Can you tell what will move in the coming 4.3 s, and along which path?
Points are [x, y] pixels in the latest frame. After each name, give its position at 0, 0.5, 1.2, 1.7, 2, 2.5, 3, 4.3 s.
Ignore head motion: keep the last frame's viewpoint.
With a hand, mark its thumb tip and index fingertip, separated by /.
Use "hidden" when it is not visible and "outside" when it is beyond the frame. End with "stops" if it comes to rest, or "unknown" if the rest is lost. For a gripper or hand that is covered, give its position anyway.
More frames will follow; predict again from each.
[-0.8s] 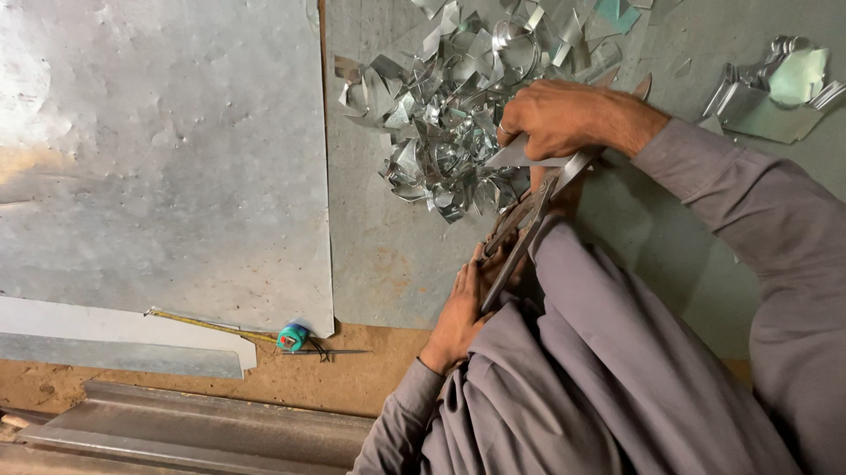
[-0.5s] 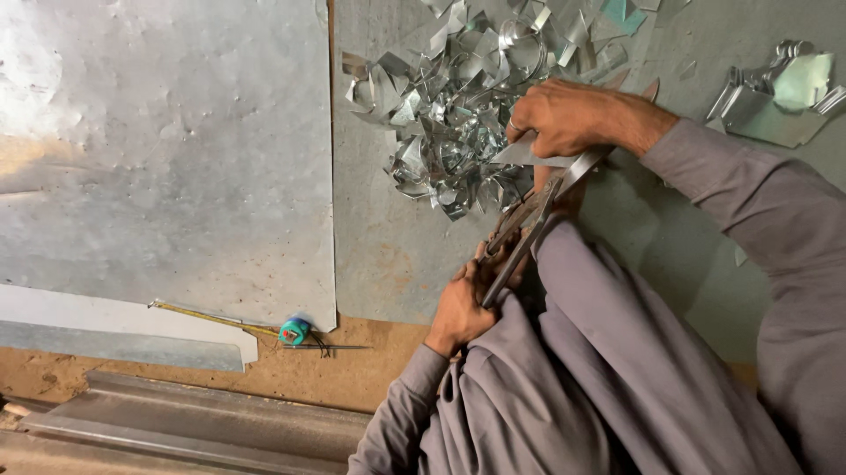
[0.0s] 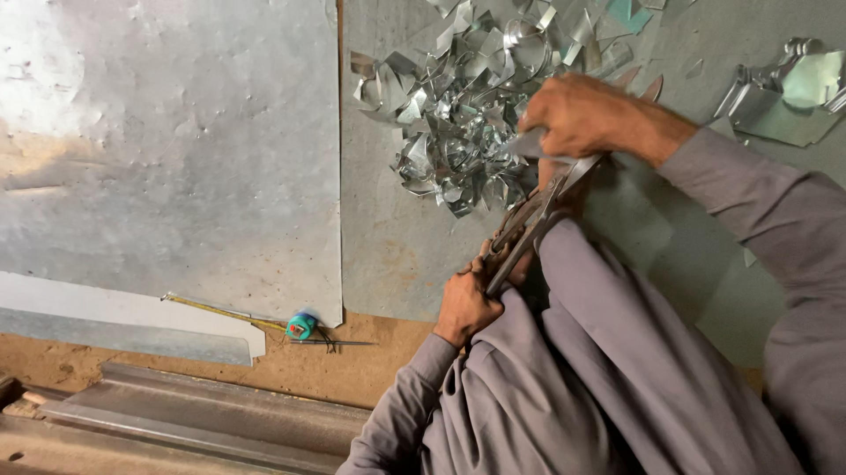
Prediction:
large metal shears: [555, 190] [564, 184] [583, 171] [583, 171] [583, 171] [583, 171] [576, 174] [563, 179]
triangular sheet metal piece, teal on one side: [529, 145] [590, 63] [618, 137] [619, 162] [583, 209] [575, 221] [574, 214] [696, 78]
tiny metal offcut: hidden hidden [589, 186] [561, 202] hidden hidden hidden hidden
left hand: [488, 298]/[483, 270] [496, 310]/[479, 254] [590, 210]/[596, 182] [551, 184]/[557, 200] [536, 191]/[542, 185] [563, 215]/[564, 198] [547, 256]/[543, 204] [496, 302]/[481, 253]
right hand: [557, 132]/[529, 131] [594, 59]/[584, 34] [616, 138]/[622, 139] [620, 160]/[617, 151] [589, 214]/[585, 208] [575, 236]/[577, 190] [571, 228]/[586, 175] [659, 110]/[683, 70]

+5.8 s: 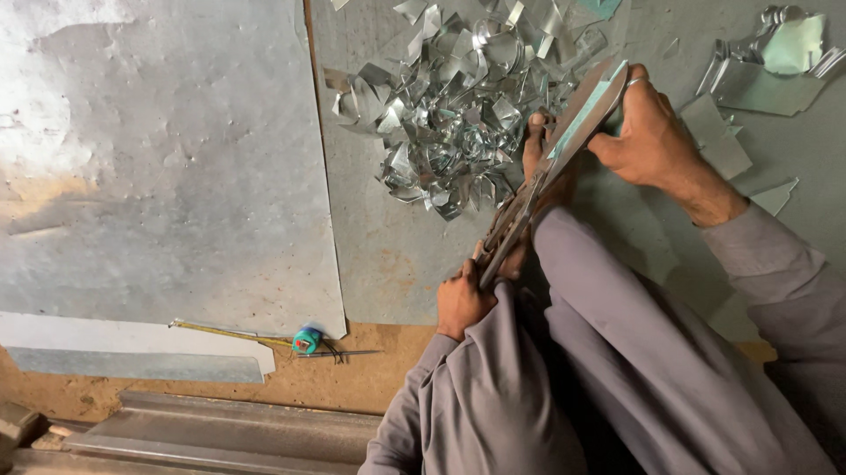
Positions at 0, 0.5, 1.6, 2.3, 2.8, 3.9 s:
large metal shears: [542, 182] [539, 176] [538, 180] [538, 183] [537, 180] [555, 158]
triangular sheet metal piece, teal on one side: [595, 108] [602, 98] [529, 135] [517, 155] [522, 129] [601, 138]
left hand: [493, 282]/[476, 270] [483, 283]/[473, 272] [493, 298]/[466, 252] [487, 291]/[477, 270] [483, 297]/[466, 260] [557, 193]/[560, 176]
right hand: [586, 134]/[609, 87] [603, 115]/[600, 89] [530, 122]/[491, 121] [515, 142]/[484, 147] [536, 115]/[499, 110] [606, 132]/[599, 121]

